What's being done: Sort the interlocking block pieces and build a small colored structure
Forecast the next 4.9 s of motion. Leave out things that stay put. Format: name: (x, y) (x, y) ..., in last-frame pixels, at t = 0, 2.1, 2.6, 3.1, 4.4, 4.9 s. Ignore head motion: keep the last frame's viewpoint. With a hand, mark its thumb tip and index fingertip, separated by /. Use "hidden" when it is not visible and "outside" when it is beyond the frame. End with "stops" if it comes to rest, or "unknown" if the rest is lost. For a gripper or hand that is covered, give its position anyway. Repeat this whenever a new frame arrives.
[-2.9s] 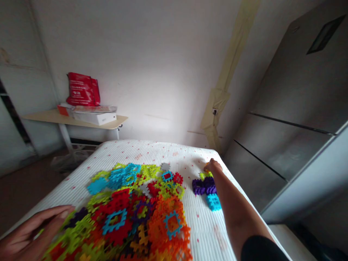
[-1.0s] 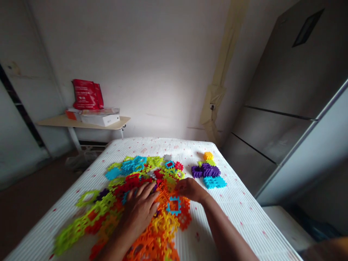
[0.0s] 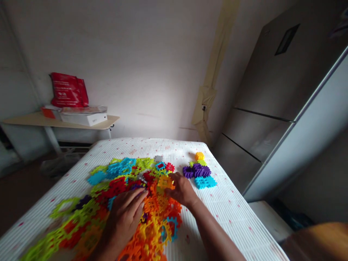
yellow window block piece: (165, 185) (161, 195) (170, 185) hidden (186, 156) hidden
right hand: (165, 191)/(167, 177) (163, 186)/(168, 197) (168, 186)/(174, 194) (168, 205)/(171, 186) (187, 160)/(189, 155) unknown

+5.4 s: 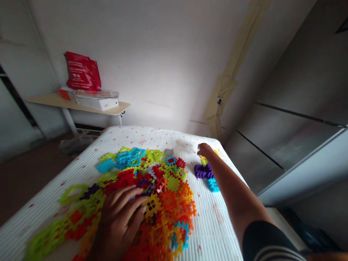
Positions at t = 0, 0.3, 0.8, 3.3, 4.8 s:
yellow window block piece: (152, 205) (153, 204) (144, 197) hidden (207, 155)
left hand: (143, 208)/(147, 200) (148, 212)/(152, 202) (136, 205)/(137, 200) (126, 195)/(131, 195) (142, 209)/(146, 203)

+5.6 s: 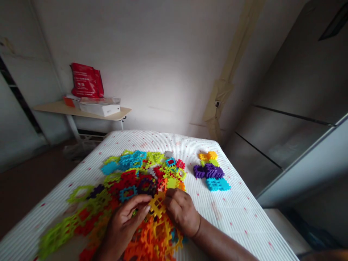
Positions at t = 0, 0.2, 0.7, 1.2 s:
yellow window block piece: (158, 205) (154, 205) (153, 199) (200, 153)
left hand: (148, 205)/(149, 200) (147, 203)/(146, 201) (149, 204)/(145, 201) (141, 199)/(142, 196)
right hand: (169, 204)/(162, 205) (161, 210)/(157, 207) (146, 214)/(151, 186) (199, 153)/(203, 150)

